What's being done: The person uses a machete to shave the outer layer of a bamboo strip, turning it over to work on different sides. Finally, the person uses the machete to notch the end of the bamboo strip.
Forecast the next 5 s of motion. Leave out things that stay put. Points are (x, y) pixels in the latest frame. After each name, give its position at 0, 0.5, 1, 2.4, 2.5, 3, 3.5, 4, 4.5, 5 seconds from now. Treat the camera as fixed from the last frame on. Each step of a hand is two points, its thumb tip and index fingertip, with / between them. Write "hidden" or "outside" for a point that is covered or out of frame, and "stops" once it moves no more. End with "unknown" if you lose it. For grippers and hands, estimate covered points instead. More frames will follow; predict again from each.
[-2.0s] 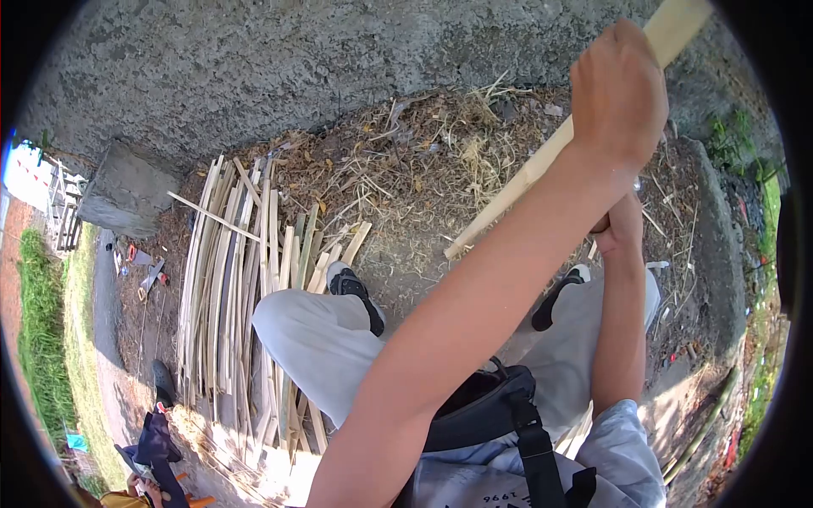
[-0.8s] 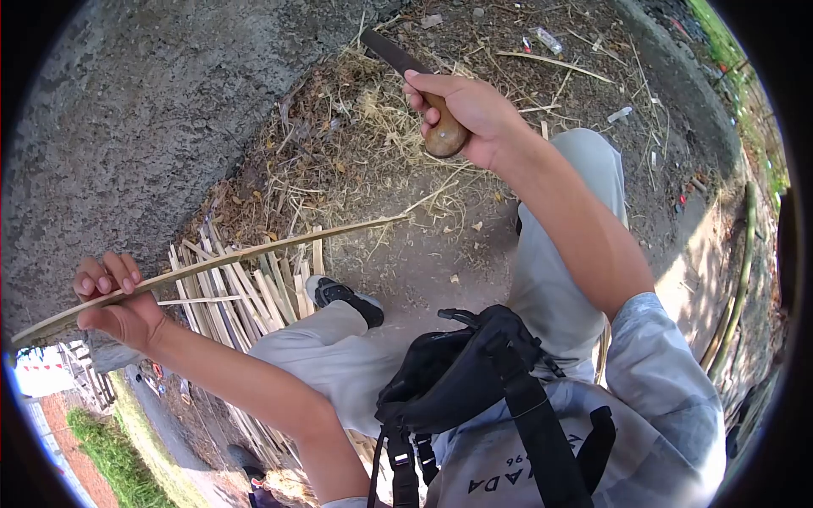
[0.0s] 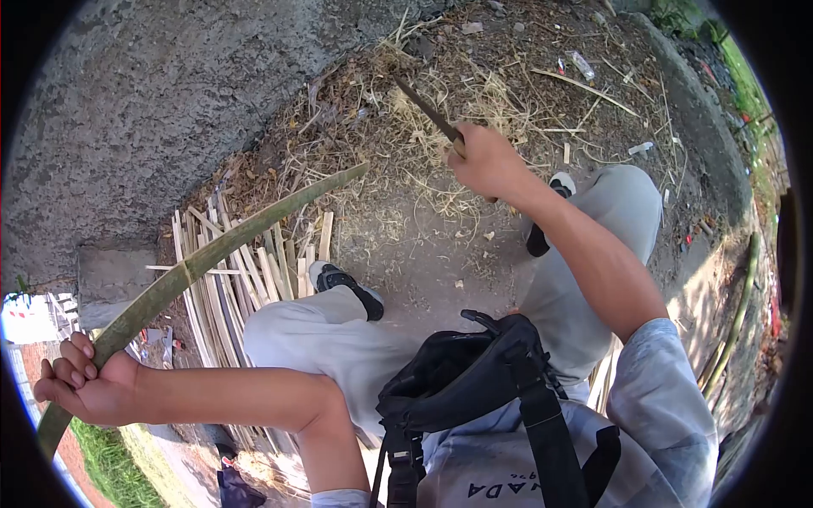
green bamboo strip: (188, 271) (177, 338) (175, 369) (184, 358) (184, 359) (176, 366) (177, 352) (224, 280) (244, 268) (239, 272)
machete with wooden handle: (438, 121) (398, 257) (453, 139) (463, 159) (464, 187) (496, 105) (464, 145) (433, 121) (439, 113) (443, 114)
right hand: (452, 159)/(463, 157) (417, 263)/(424, 258) (464, 158)/(472, 153) (485, 158)/(497, 158) (488, 176)/(497, 176) (512, 125)/(513, 122) (488, 145)/(493, 132) (458, 146)/(469, 148) (464, 142)/(471, 144) (468, 142)/(475, 142)

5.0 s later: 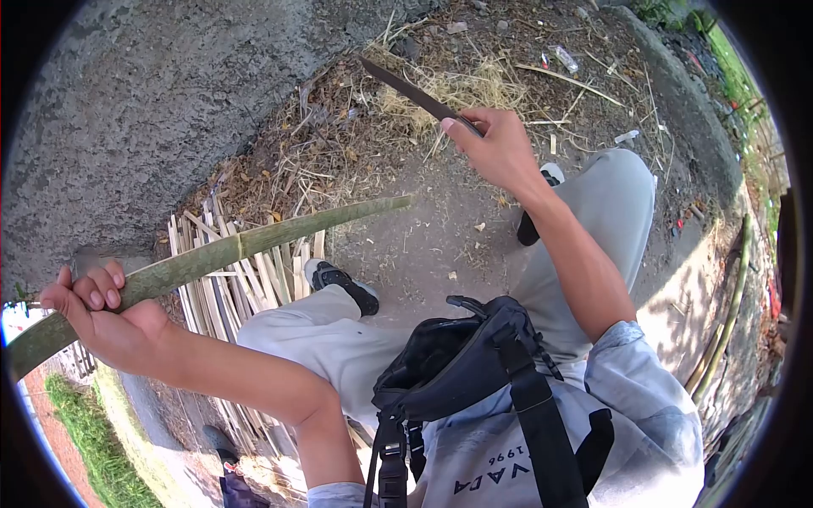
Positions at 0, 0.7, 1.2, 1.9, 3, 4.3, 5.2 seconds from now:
green bamboo strip: (238, 246) (258, 236) (258, 230) (239, 237) (227, 259) (230, 268) (232, 277)
machete with wooden handle: (426, 102) (424, 112) (424, 116) (425, 127) (459, 137) (413, 226) (410, 230)
left hand: (44, 302)/(68, 271) (69, 235)/(98, 217) (75, 219)/(97, 203) (79, 243)/(99, 247) (92, 268)/(110, 293) (106, 284)/(117, 302) (109, 301)/(126, 325)
right hand: (450, 125)/(457, 128) (447, 130)/(457, 131) (445, 132)/(456, 135) (449, 140)/(449, 147) (478, 151)/(476, 160) (432, 236)/(432, 251) (415, 239)/(421, 257)

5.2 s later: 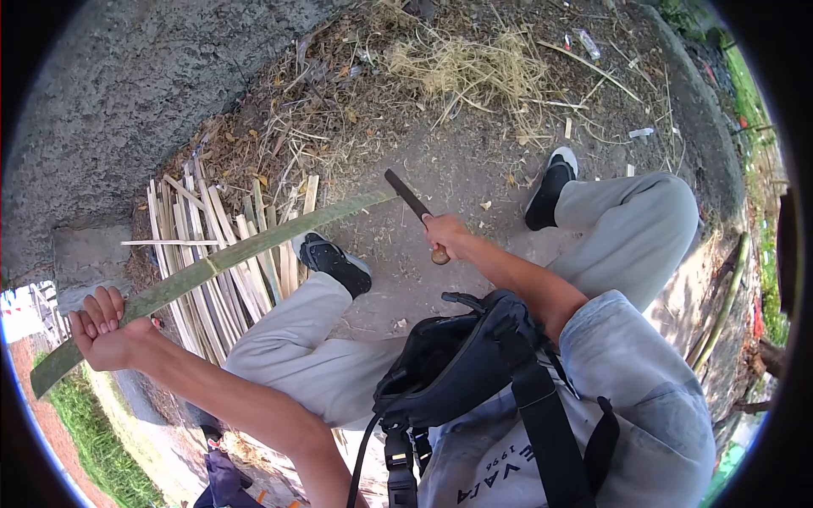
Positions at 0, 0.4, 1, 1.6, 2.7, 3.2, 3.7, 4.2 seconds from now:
machete with wooden handle: (415, 206) (405, 205) (414, 206) (403, 215) (402, 212) (403, 213) (388, 211) (407, 202)
left hand: (71, 309)/(92, 338) (72, 317)/(94, 343) (74, 315)/(93, 340) (68, 310)/(90, 337) (82, 317)/(99, 335) (84, 314)/(99, 326) (76, 299)/(92, 318) (71, 294)/(89, 322)
right hand: (420, 216)/(426, 236) (418, 218)/(425, 238) (417, 220)/(424, 242) (416, 225)/(423, 248) (417, 224)/(423, 248) (417, 228)/(425, 247) (404, 224)/(412, 244) (413, 215)/(422, 234)

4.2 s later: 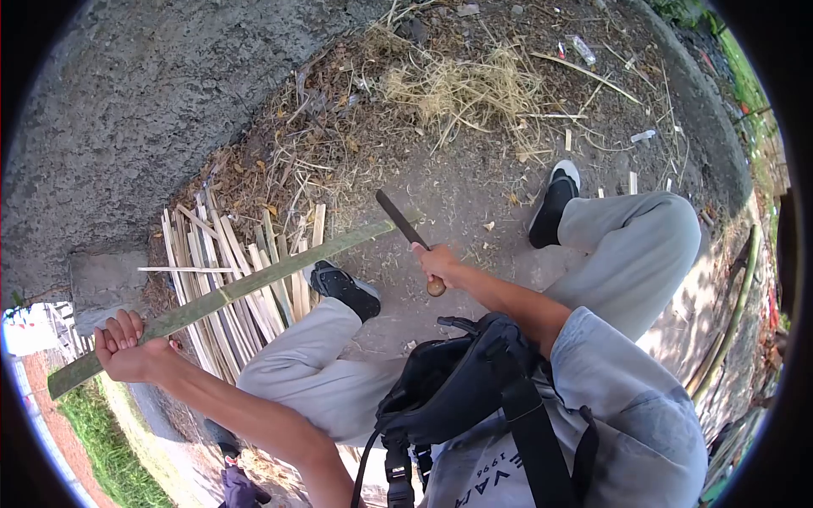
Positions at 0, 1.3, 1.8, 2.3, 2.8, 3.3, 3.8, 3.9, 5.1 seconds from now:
green bamboo strip: (225, 295) (226, 300) (225, 301) (223, 304) (193, 283) (251, 260) (248, 256) (239, 259) (219, 279)
machete with wooden handle: (408, 230) (405, 233) (407, 227) (401, 229) (307, 242) (324, 217) (350, 222) (409, 220) (297, 210)
left hand: (95, 327)/(113, 352) (98, 345)/(118, 365) (97, 348)/(117, 366) (98, 365)/(117, 370) (37, 335)/(63, 276) (35, 354)/(59, 267) (38, 340)/(66, 285) (36, 332)/(64, 284) unknown
right hand: (414, 242)/(423, 261) (418, 244)/(426, 263) (404, 243)/(414, 263) (406, 248)/(420, 260) (356, 262)/(383, 272) (384, 247)/(399, 256) (403, 254)/(415, 263) (426, 244)/(438, 253) (360, 241)/(395, 267)

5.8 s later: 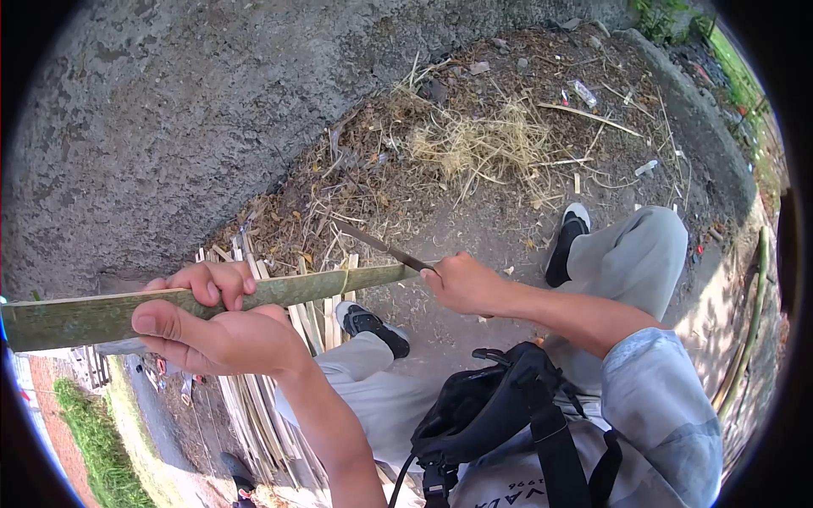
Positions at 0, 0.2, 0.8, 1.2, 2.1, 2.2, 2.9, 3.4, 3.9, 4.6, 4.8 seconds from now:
green bamboo strip: (320, 284) (320, 266) (318, 309) (327, 293) (297, 287) (298, 285) (295, 300) (311, 301) (315, 302) (319, 307) (312, 309)
machete with wooden handle: (394, 253) (320, 240) (354, 260) (405, 258) (299, 275) (328, 274) (332, 271) (420, 261) (432, 265) (445, 267) (427, 284)
left hand: (128, 320)/(161, 279) (128, 290)/(168, 254) (130, 337)/(170, 296) (129, 320)/(166, 284) (128, 313)/(157, 291) (128, 311)/(159, 289) (131, 327)/(156, 300) (137, 345)/(159, 312) (137, 360)/(159, 321) (141, 370)/(161, 334) (141, 367)/(162, 333)
right hand: (419, 273)/(440, 288) (374, 268)/(405, 287) (397, 292)/(423, 306) (428, 280)/(443, 289) (359, 298)/(387, 306) (369, 300)/(394, 308) (385, 294)/(407, 301) (438, 284)/(450, 289) (453, 286)/(463, 293) (465, 290)/(472, 293) (449, 299)/(457, 302)

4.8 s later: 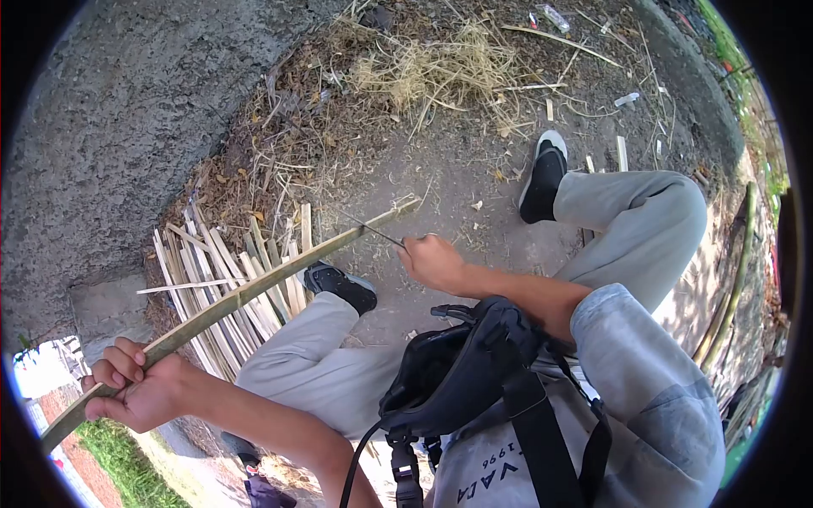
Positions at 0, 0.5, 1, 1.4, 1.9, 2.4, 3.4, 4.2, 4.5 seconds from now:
green bamboo strip: (236, 298) (232, 300) (222, 303) (215, 306) (187, 291) (203, 277) (190, 188) (214, 141) (228, 159)
machete with wooden handle: (381, 234) (418, 226) (426, 220) (410, 234) (457, 142) (457, 131) (323, 158) (332, 97) (337, 106)
left hand: (86, 416)/(93, 372) (88, 415)/(95, 374) (88, 407)/(98, 370) (89, 400)/(100, 369) (90, 344)/(74, 324) (83, 315)/(89, 294) (22, 197)/(83, 141) unknown
right hand: (409, 248)/(418, 251) (438, 249)/(443, 247) (443, 252)/(451, 252) (428, 253)/(440, 255) (477, 186)/(493, 188) (478, 179)/(496, 183) (360, 187)/(377, 210) (348, 121)/(365, 164) (350, 140)/(364, 185)

